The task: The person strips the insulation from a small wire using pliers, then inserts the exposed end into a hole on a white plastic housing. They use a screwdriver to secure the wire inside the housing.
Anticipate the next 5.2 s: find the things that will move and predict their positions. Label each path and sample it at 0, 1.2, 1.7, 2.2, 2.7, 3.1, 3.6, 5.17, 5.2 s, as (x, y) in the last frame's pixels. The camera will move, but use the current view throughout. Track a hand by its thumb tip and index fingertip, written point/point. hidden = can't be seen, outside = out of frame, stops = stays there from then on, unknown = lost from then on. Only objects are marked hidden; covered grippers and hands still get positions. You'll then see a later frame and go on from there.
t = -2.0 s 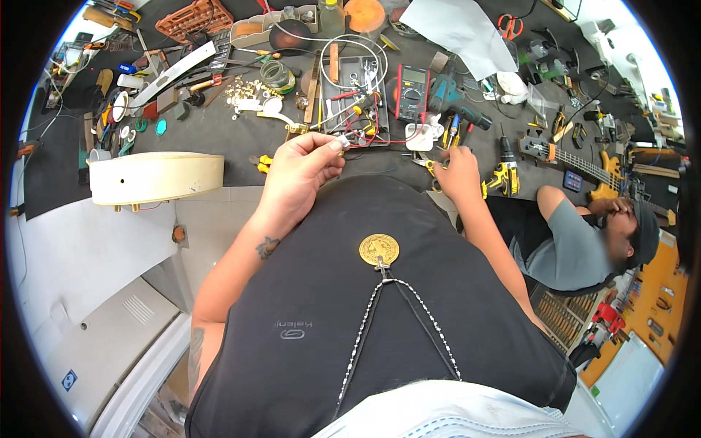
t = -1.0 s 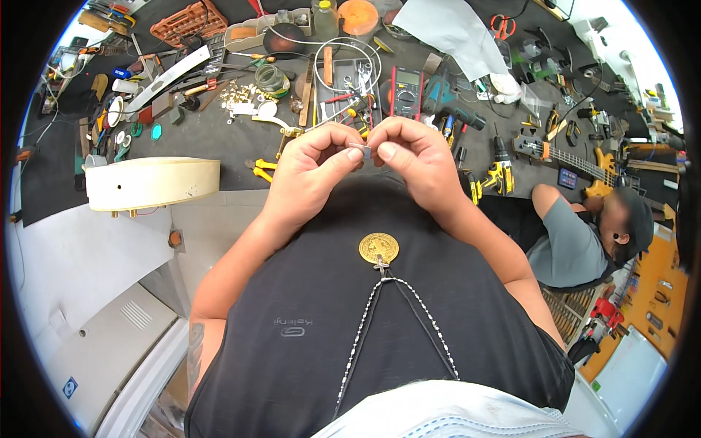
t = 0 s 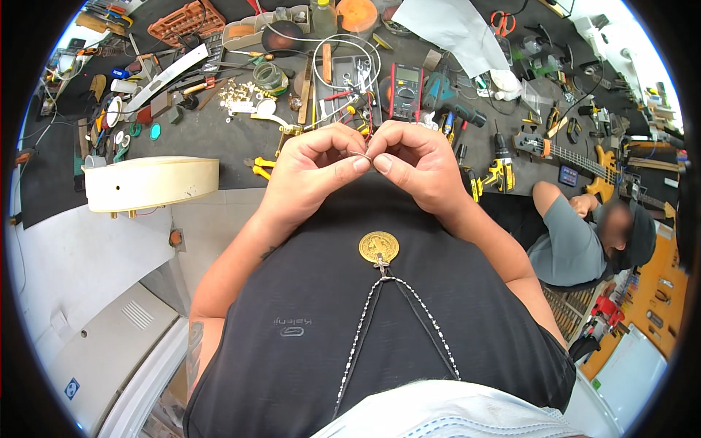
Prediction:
small square of metallic foil tape: (368, 158) (370, 173) (372, 175) (371, 173) (373, 157) (381, 159) (381, 163) (382, 169) (382, 169)
left hand: (365, 163)/(364, 158) (371, 185)/(365, 176) (372, 189)/(368, 174) (378, 185)/(370, 174) (374, 172)/(376, 160) (366, 170)/(371, 156) (362, 174)/(372, 162) stops
right hand: (376, 162)/(371, 156) (380, 187)/(377, 178) (381, 182)/(380, 174) (382, 176)/(382, 170) (378, 161)/(388, 150) (380, 166)/(394, 158) (380, 170)/(394, 159) (379, 178)/(392, 169) (379, 178)/(391, 169)

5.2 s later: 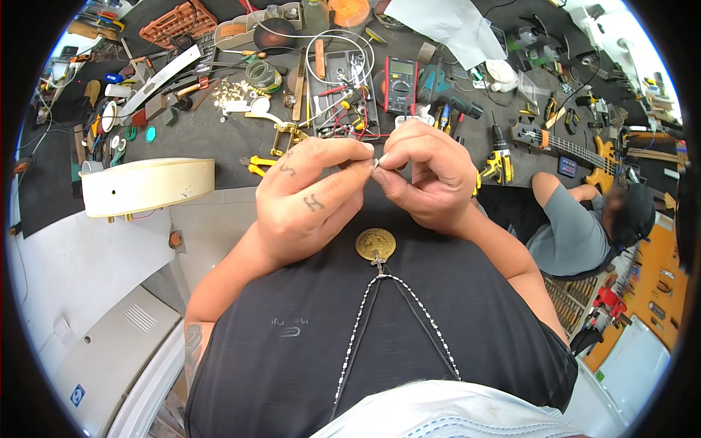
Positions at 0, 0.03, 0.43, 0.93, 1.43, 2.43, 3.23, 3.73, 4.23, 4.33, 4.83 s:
left hand: (354, 172)/(367, 160) (354, 172)/(367, 160) (350, 173)/(366, 161) (346, 177)/(363, 161) (346, 182)/(363, 165) (345, 179)/(362, 164) (353, 173)/(365, 159) (349, 190)/(366, 167) (351, 183)/(363, 170) stops

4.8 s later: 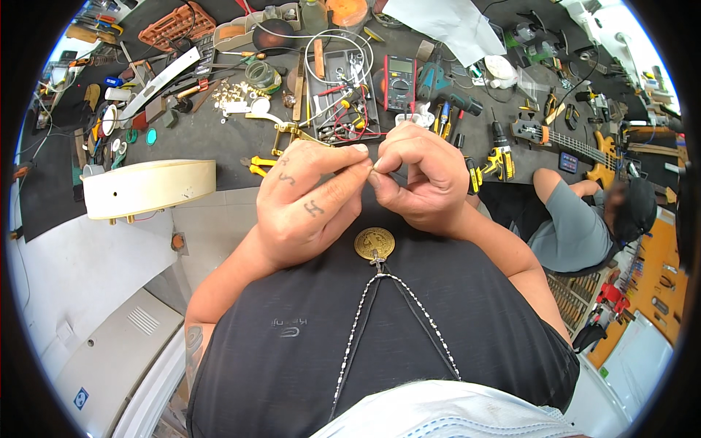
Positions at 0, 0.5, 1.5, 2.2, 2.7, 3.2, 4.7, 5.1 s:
small square of metallic foil tape: (372, 166) (374, 166) (371, 160) (372, 163) (368, 160) (363, 154) (274, 194) (268, 203)
left hand: (352, 177)/(365, 162) (354, 177)/(367, 159) (353, 169)/(362, 154) (353, 173)/(364, 159) (354, 169)/(359, 155) (342, 161)/(345, 142) (252, 165)/(255, 159) (169, 242)/(171, 234)
right hand: (371, 175)/(382, 167) (371, 171)/(382, 166) (370, 164)/(385, 158) (373, 167)/(383, 161) (369, 166)/(380, 156) (366, 157)/(368, 149) (275, 192)/(278, 192) (270, 202)/(272, 203)

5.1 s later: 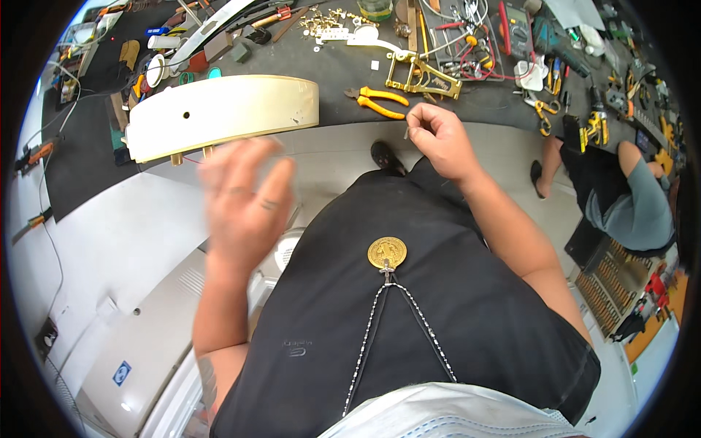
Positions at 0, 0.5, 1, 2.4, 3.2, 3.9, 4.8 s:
small square of metallic foil tape: (407, 134) (345, 134) (305, 131) (322, 128) (316, 124) (296, 120) (291, 119)
left hand: (276, 180)/(286, 165) (253, 139)/(291, 119) (253, 139)/(291, 122) (262, 134)/(289, 123) (262, 131)/(291, 120) (262, 121)/(283, 106) (263, 121)/(287, 96)
right hand: (409, 132)/(412, 134) (348, 133)/(356, 134) (310, 129)/(320, 129) (323, 125)/(330, 129) (319, 121)/(325, 126) (299, 118)/(302, 123) (295, 117)/(294, 121)

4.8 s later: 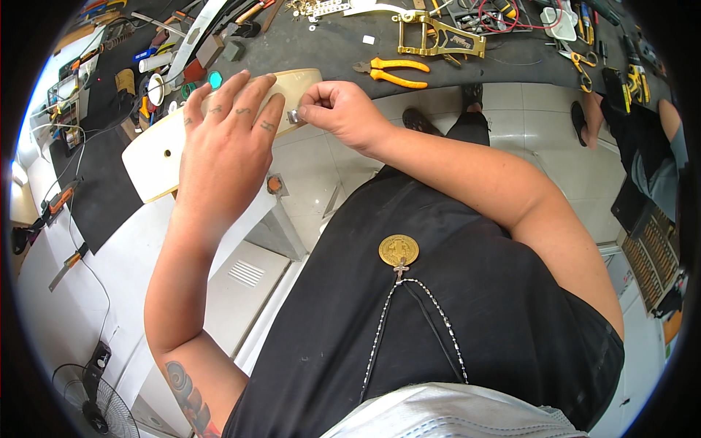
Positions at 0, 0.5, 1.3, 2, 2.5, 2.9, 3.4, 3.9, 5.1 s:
left hand: (256, 131)/(275, 97) (255, 128)/(275, 96) (258, 129)/(276, 107) (256, 128)/(273, 107) (259, 133)/(275, 121) (264, 137)/(285, 119) (248, 136)/(273, 89) (252, 129)/(271, 94) (249, 134)/(268, 101)

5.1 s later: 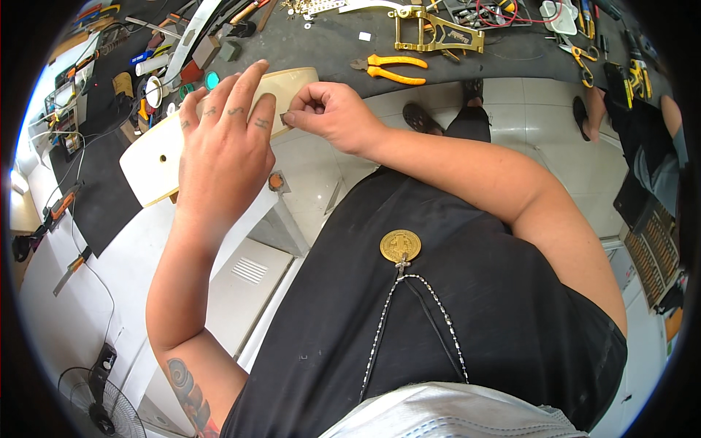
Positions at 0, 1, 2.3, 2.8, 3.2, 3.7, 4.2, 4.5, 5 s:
left hand: (245, 137)/(263, 103) (261, 136)/(277, 122) (258, 141)/(272, 125) (246, 140)/(259, 102) (246, 138)/(262, 100) (246, 136)/(262, 99) (242, 139)/(257, 103) (249, 137)/(250, 90) (262, 135)/(251, 79)
right hand: (284, 119)/(293, 121) (292, 114)/(299, 110) (290, 117)/(300, 115) (289, 120)/(299, 116) (285, 124)/(304, 116) (286, 125)/(309, 114) (287, 124)/(306, 113) (296, 109)/(306, 106) (294, 119)/(299, 112)

